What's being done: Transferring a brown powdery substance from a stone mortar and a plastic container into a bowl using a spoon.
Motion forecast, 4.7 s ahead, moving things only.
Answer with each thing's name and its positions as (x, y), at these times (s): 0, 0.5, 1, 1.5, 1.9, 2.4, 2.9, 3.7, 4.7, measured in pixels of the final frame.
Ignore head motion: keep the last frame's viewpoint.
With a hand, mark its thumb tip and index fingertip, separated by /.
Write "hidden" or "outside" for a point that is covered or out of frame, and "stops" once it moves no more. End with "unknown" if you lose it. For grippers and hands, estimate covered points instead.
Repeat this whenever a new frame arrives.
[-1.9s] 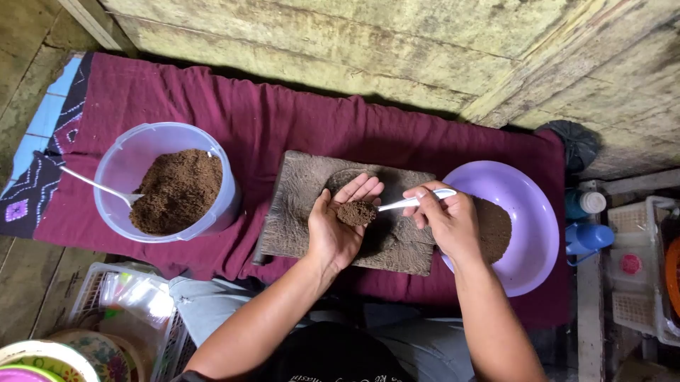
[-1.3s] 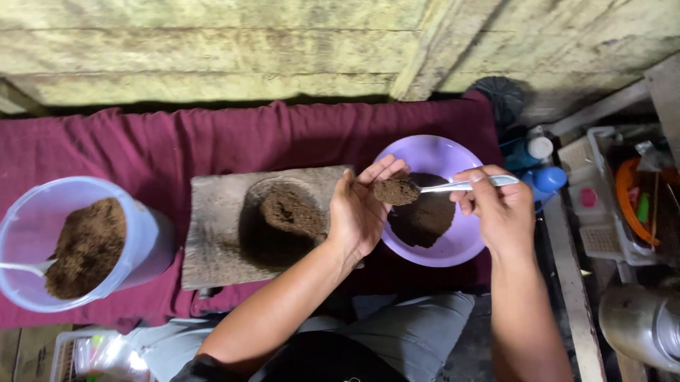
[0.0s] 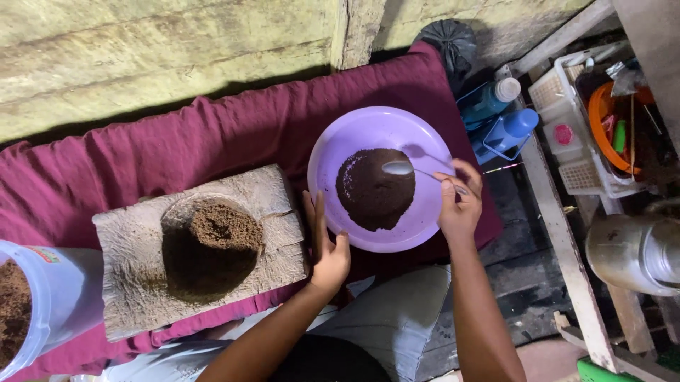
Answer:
metal spoon: (419, 172) (424, 183) (424, 183) (415, 189) (314, 209) (228, 225) (231, 215) (253, 213) (263, 208)
purple plastic bowl: (381, 179) (382, 191) (377, 196) stops
left hand: (341, 231)/(323, 192) (342, 242)/(324, 203) (350, 260)/(332, 225) (312, 312)/(319, 268) (182, 328)/(205, 292) (141, 271)/(148, 256) (146, 268)/(158, 257) (144, 271)/(154, 259) (185, 220)/(228, 183)
right hand: (446, 180)/(436, 173) (454, 187)/(439, 184) (446, 187)/(433, 180) (444, 199)/(437, 190) (349, 223)/(340, 210) (243, 230)/(231, 234) (256, 220)/(236, 219) (267, 202)/(257, 206) (282, 178)/(271, 191)

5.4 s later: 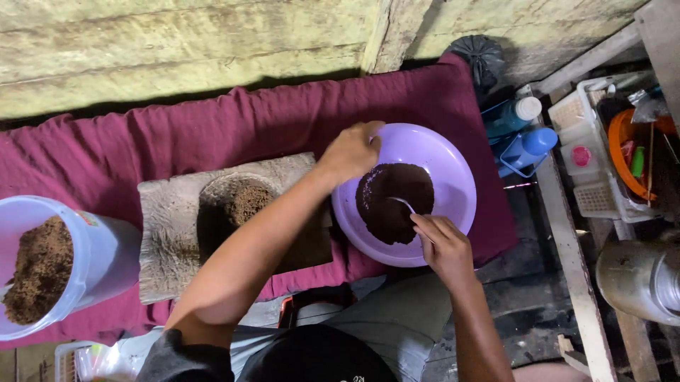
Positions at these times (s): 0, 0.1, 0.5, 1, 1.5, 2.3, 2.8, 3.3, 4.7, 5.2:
metal spoon: (409, 208) (417, 209) (410, 175) (412, 186) (400, 196) (394, 207) (396, 202) (403, 224) (396, 177) (409, 211)
left hand: (382, 143)/(390, 129) (352, 138)/(355, 128) (341, 144)/(343, 150) (341, 145)/(344, 150) (342, 147)/(346, 153) (343, 143)/(349, 144) (345, 139)/(351, 138) (345, 139)/(352, 137) (349, 140)/(357, 134) (350, 143)/(358, 132)
right hand: (420, 224)/(412, 217) (437, 225)/(427, 219) (421, 186)/(418, 182) (423, 197)/(417, 193) (392, 223)/(385, 219) (408, 210)/(401, 209) (404, 207)/(401, 201) (416, 229)/(409, 230) (402, 180)/(395, 176) (422, 215)/(416, 210)

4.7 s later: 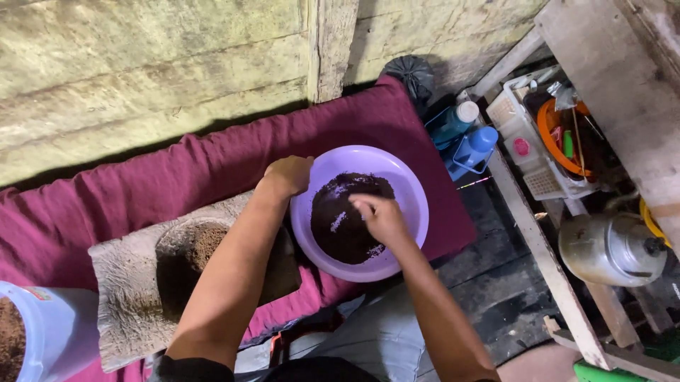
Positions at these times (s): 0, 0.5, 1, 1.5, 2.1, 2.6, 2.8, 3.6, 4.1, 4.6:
metal spoon: (351, 202) (368, 232) (389, 245) (357, 215) (396, 210) (277, 221) (200, 266) (204, 283) (223, 236) (228, 235)
left hand: (303, 173)/(310, 165) (304, 175)/(311, 163) (304, 175)/(311, 164) (300, 171)/(311, 162) (306, 156)/(313, 145) (126, 269)/(139, 244) (123, 294)/(131, 272) (142, 294)/(147, 275) stops
right hand: (357, 203)/(350, 201) (380, 234)/(374, 230) (399, 242)/(396, 247) (364, 218)/(359, 215) (419, 215)/(409, 212) (302, 219)/(294, 217) (215, 276)/(205, 277) (216, 272)/(208, 280) (241, 241)/(226, 237) (241, 224)/(233, 226)

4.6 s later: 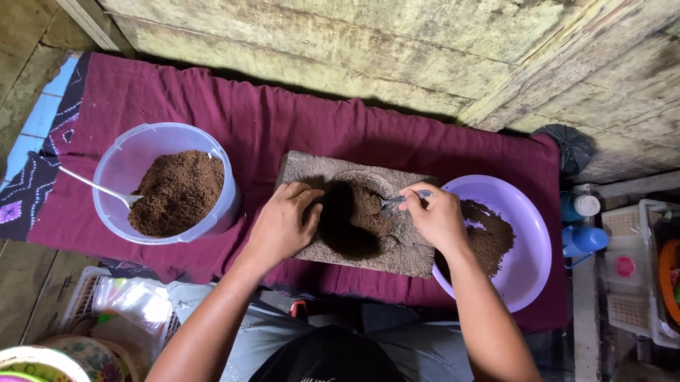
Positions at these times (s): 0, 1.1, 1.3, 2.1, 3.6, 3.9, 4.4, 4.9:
metal spoon: (393, 201) (428, 215) (499, 229) (485, 241) (497, 263) (473, 268) (485, 257) (469, 249)
purple plastic bowl: (491, 243) (491, 243) (491, 243) (468, 249) stops
left hand: (317, 209)/(320, 195) (346, 194)/(393, 186) (409, 177)/(456, 176) (427, 187)/(422, 191) stops
right hand: (410, 198)/(401, 196) (459, 201)/(444, 203) (543, 223)/(525, 223) (491, 257)/(483, 248) (510, 275)/(501, 266) (491, 276)/(481, 270) (501, 272)/(494, 263) (481, 255)/(469, 246)

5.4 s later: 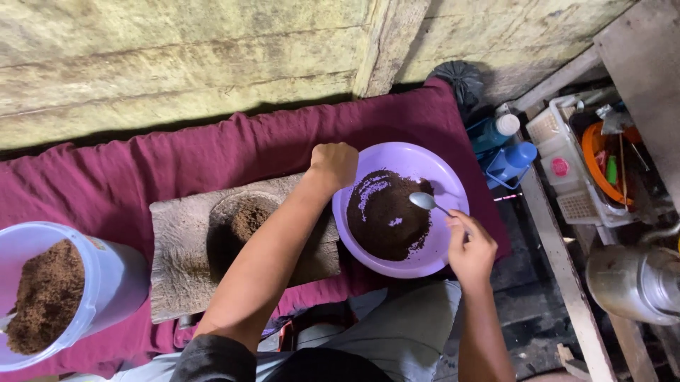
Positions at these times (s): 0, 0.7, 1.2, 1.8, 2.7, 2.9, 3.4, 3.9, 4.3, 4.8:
metal spoon: (440, 209) (282, 264) (229, 245) (277, 214) (258, 221) (278, 215) (440, 211) (419, 259) (411, 190) (407, 215)
left hand: (341, 166)/(341, 168) (172, 240)/(179, 214) (182, 257)/(196, 222) (185, 257)/(198, 221) (179, 248)/(220, 210) (198, 232)/(241, 198) (389, 145)/(394, 144) (340, 169)/(342, 170) (340, 168)/(342, 172) (344, 169)/(348, 165)
right hand: (456, 220)/(448, 212) (289, 263)/(283, 272) (243, 244)/(230, 247) (281, 212)/(276, 213) (272, 195)/(262, 207) (299, 187)/(289, 196) (471, 209)/(460, 210) (430, 267)/(423, 262) (424, 202)/(417, 196) (422, 230)/(415, 222)

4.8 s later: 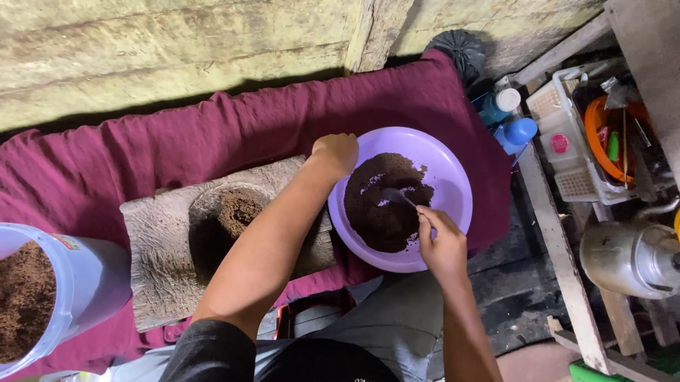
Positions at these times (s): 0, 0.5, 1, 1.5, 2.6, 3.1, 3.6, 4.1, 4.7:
metal spoon: (408, 202) (423, 225) (443, 175) (419, 227) (417, 234) (418, 209) (402, 222) (440, 180) (400, 178)
left hand: (341, 152)/(345, 147) (342, 153)/(343, 154) (340, 152)/(341, 153) (340, 152)/(343, 152) (340, 151)/(343, 154) (341, 153)/(346, 145) (391, 122)/(396, 127) (336, 151)/(340, 149) (371, 134)/(370, 133)
right hand: (424, 217)/(416, 209) (435, 233)/(428, 229) (453, 187)/(451, 180) (436, 238)/(429, 237) (434, 243)/(426, 242) (435, 222)/(427, 214) (410, 241)/(407, 236) (462, 190)/(454, 182) (405, 183)/(401, 179)

